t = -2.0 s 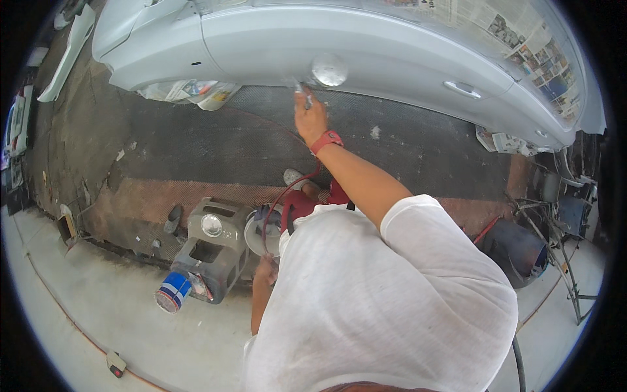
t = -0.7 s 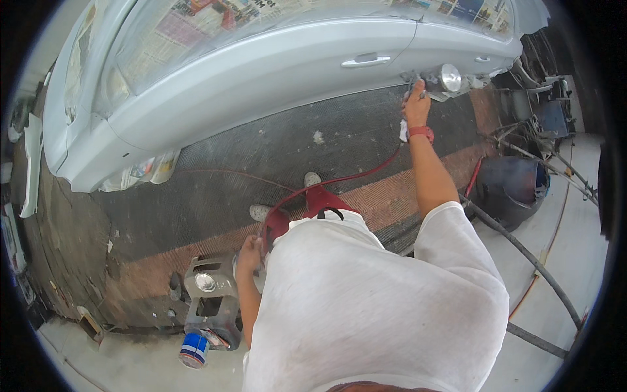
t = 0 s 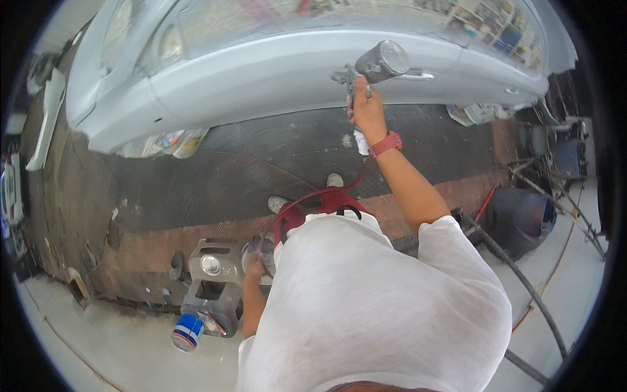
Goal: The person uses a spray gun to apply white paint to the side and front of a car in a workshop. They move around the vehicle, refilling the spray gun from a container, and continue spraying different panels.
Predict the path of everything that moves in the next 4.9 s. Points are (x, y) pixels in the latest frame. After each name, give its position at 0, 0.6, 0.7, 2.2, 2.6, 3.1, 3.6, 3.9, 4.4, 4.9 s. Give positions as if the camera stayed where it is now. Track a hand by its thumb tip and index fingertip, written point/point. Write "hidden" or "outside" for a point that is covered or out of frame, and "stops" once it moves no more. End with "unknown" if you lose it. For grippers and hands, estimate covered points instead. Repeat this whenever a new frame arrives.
metal paint spray gun: (364, 74) (217, 113) (224, 112) (67, 174) (54, 191) (33, 185) (39, 156) (35, 166) (35, 196) (53, 257)
round silver spray cup lid: (394, 57) (238, 86) (247, 90) (67, 160) (54, 180) (32, 179) (40, 151) (36, 163) (35, 194) (56, 263)
red air hose: (318, 192) (251, 207) (250, 208) (109, 250) (82, 228) (62, 208) (50, 194) (48, 197) (40, 190) (50, 229)
left hand: (261, 252)/(262, 255) (253, 279)/(261, 282) (252, 278)/(261, 282) (155, 274)/(163, 277) (115, 276)/(123, 280) (71, 246)/(76, 252) (51, 210)/(54, 215) (43, 195)/(45, 198) (39, 174)/(38, 171) (50, 212)/(51, 210)
right hand: (360, 76)/(350, 96) (201, 126)/(210, 116) (206, 124)/(216, 112) (67, 192)/(66, 171) (50, 205)/(58, 192) (30, 195)/(34, 186) (33, 165)/(42, 156) (30, 172)/(37, 165) (30, 198)/(37, 194) (47, 252)/(55, 254)

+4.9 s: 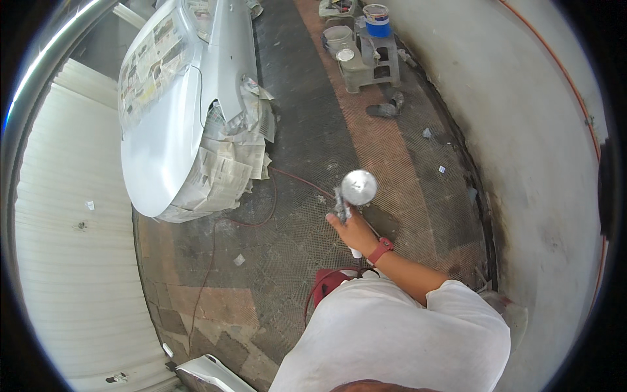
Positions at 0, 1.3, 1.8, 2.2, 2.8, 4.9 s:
metal paint spray gun: (346, 199) (430, 225) (479, 163) (476, 174) (432, 177) (145, 301)
round silver spray cup lid: (359, 187) (431, 212) (484, 150) (481, 161) (442, 159) (141, 289)
red air hose: (319, 281) (409, 274) (446, 239) (446, 245) (412, 318) (163, 334)
left hand: (309, 324)/(309, 329) (375, 323)/(374, 328) (401, 302)/(399, 308) (403, 315)/(398, 319) outside unknown
right hand: (331, 216)/(343, 197) (431, 247)/(424, 230) (478, 180)/(473, 162) (477, 191)/(472, 174) (429, 218)/(419, 187) (145, 313)/(152, 312)

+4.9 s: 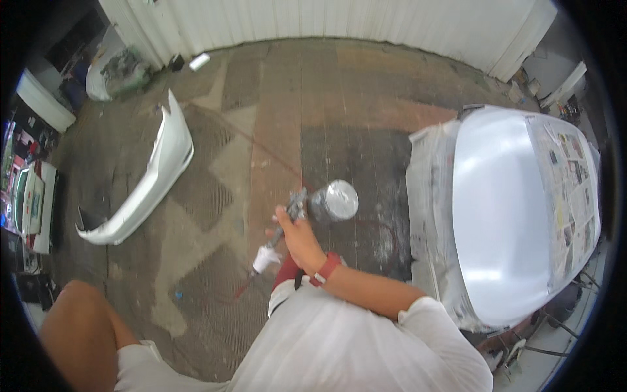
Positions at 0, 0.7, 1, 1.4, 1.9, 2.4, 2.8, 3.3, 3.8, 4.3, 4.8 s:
metal paint spray gun: (309, 206) (297, 53) (294, 32) (281, 7) outside (410, 6) (440, 21) (467, 34) (494, 52) (517, 66) (529, 81)
round silver spray cup lid: (341, 199) (305, 54) (294, 27) (284, 5) outside (412, 10) (441, 26) (468, 39) (494, 56) (517, 70) (530, 85)
red air hose: (241, 291) (281, 89) (277, 68) (278, 29) outside (395, 8) (425, 16) (455, 27) (486, 46) (509, 60) (525, 79)
right hand: (278, 209)/(276, 208) (286, 44)/(291, 56) (306, 28)/(304, 31) (380, 44)/(384, 51) (413, 46)/(416, 55) (449, 40)/(451, 46) (458, 64)/(459, 71) (471, 79)/(471, 85) (519, 88)/(520, 93) (516, 102)/(515, 106) (543, 97)/(544, 100)

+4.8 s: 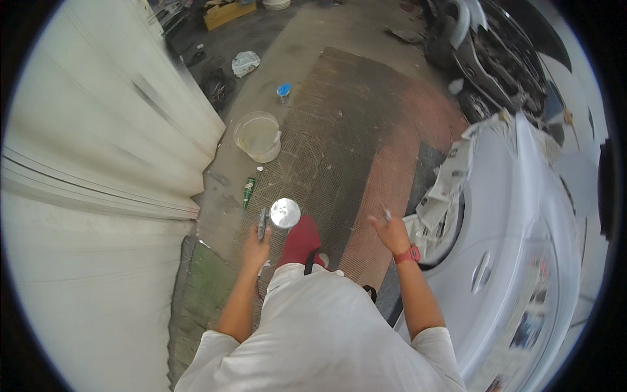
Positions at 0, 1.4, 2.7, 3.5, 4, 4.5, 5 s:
metal paint spray gun: (269, 220) (307, 121) (290, 138) stops
round silver spray cup lid: (285, 213) (308, 79) (304, 100) stops
red air hose: (259, 289) hidden (304, 182) stops
blue straining cloth: (284, 90) (284, 90) (283, 92) (286, 88) (282, 107) (286, 120) (286, 121)
left hand: (267, 229)/(259, 227) (304, 123)/(299, 126) (286, 103)/(280, 103) (276, 93)/(274, 95) (281, 116)/(278, 113) (286, 126)/(278, 121) (289, 124)/(279, 122)
right hand: (370, 223)/(379, 207) (312, 83)/(303, 75) (286, 90)/(285, 89) (291, 82)/(290, 81) (283, 98)/(281, 98) (293, 117)/(290, 115) (288, 118)/(285, 119)

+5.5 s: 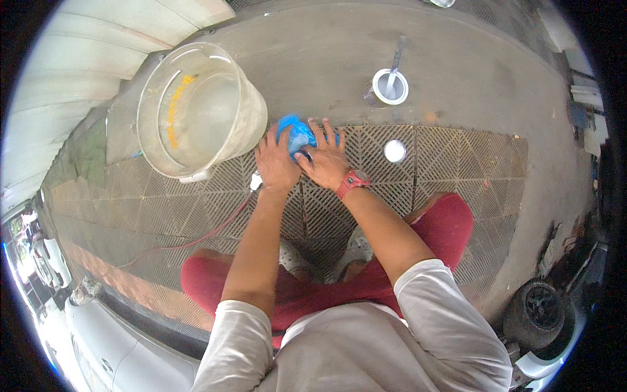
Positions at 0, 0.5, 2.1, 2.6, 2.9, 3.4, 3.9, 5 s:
blue straining cloth: (298, 137) (300, 143) (263, 188) (262, 188) (262, 187) (262, 188) (264, 186) (283, 169)
small paint can with stir stick: (388, 87) (385, 88) (308, 174) (306, 173) (304, 175) (299, 179) (302, 179) (332, 95)
left hand: (298, 155)/(287, 127) (298, 159)/(283, 128) (319, 176)/(306, 141) (320, 175)/(308, 139) (320, 176)/(308, 139) (320, 175)/(307, 139) (320, 175)/(306, 139) (308, 173)/(297, 135)
right hand: (300, 157)/(307, 148) (381, 108)/(392, 69) (343, 181)/(317, 141) (343, 183)/(321, 144) (341, 183)/(320, 141) (340, 183)/(320, 145) (342, 181)/(323, 146) (338, 108)/(352, 72)

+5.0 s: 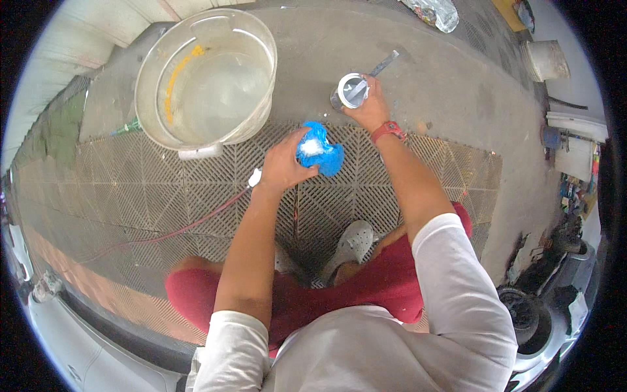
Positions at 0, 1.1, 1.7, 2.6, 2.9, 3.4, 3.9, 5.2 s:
metal paint spray gun: (297, 148) (297, 148) (297, 148) (312, 123) (302, 124) (296, 129) (333, 144) (57, 239)
round silver spray cup lid: hidden (390, 155) (390, 155) (390, 155) (390, 155) (385, 152) (437, 140) hidden
red air hose: (191, 225) (191, 225) (191, 225) (192, 214) (193, 224) (196, 230) (181, 268) outside
blue straining cloth: (318, 150) (328, 146) (326, 154) (365, 88) (371, 89) (368, 87) (368, 87) hidden
left hand: (315, 166)/(308, 127) (309, 166)/(307, 129) (304, 172)/(303, 144) (297, 127)/(293, 109) (293, 130)/(286, 111) (289, 139)/(283, 116) (286, 180)/(275, 145) unknown
right hand: (346, 108)/(364, 76) (325, 155)/(334, 145) (324, 158)/(329, 146) (365, 93)/(370, 81) (368, 93)/(375, 89) (378, 143)/(401, 133) (402, 127)/(425, 118) unknown

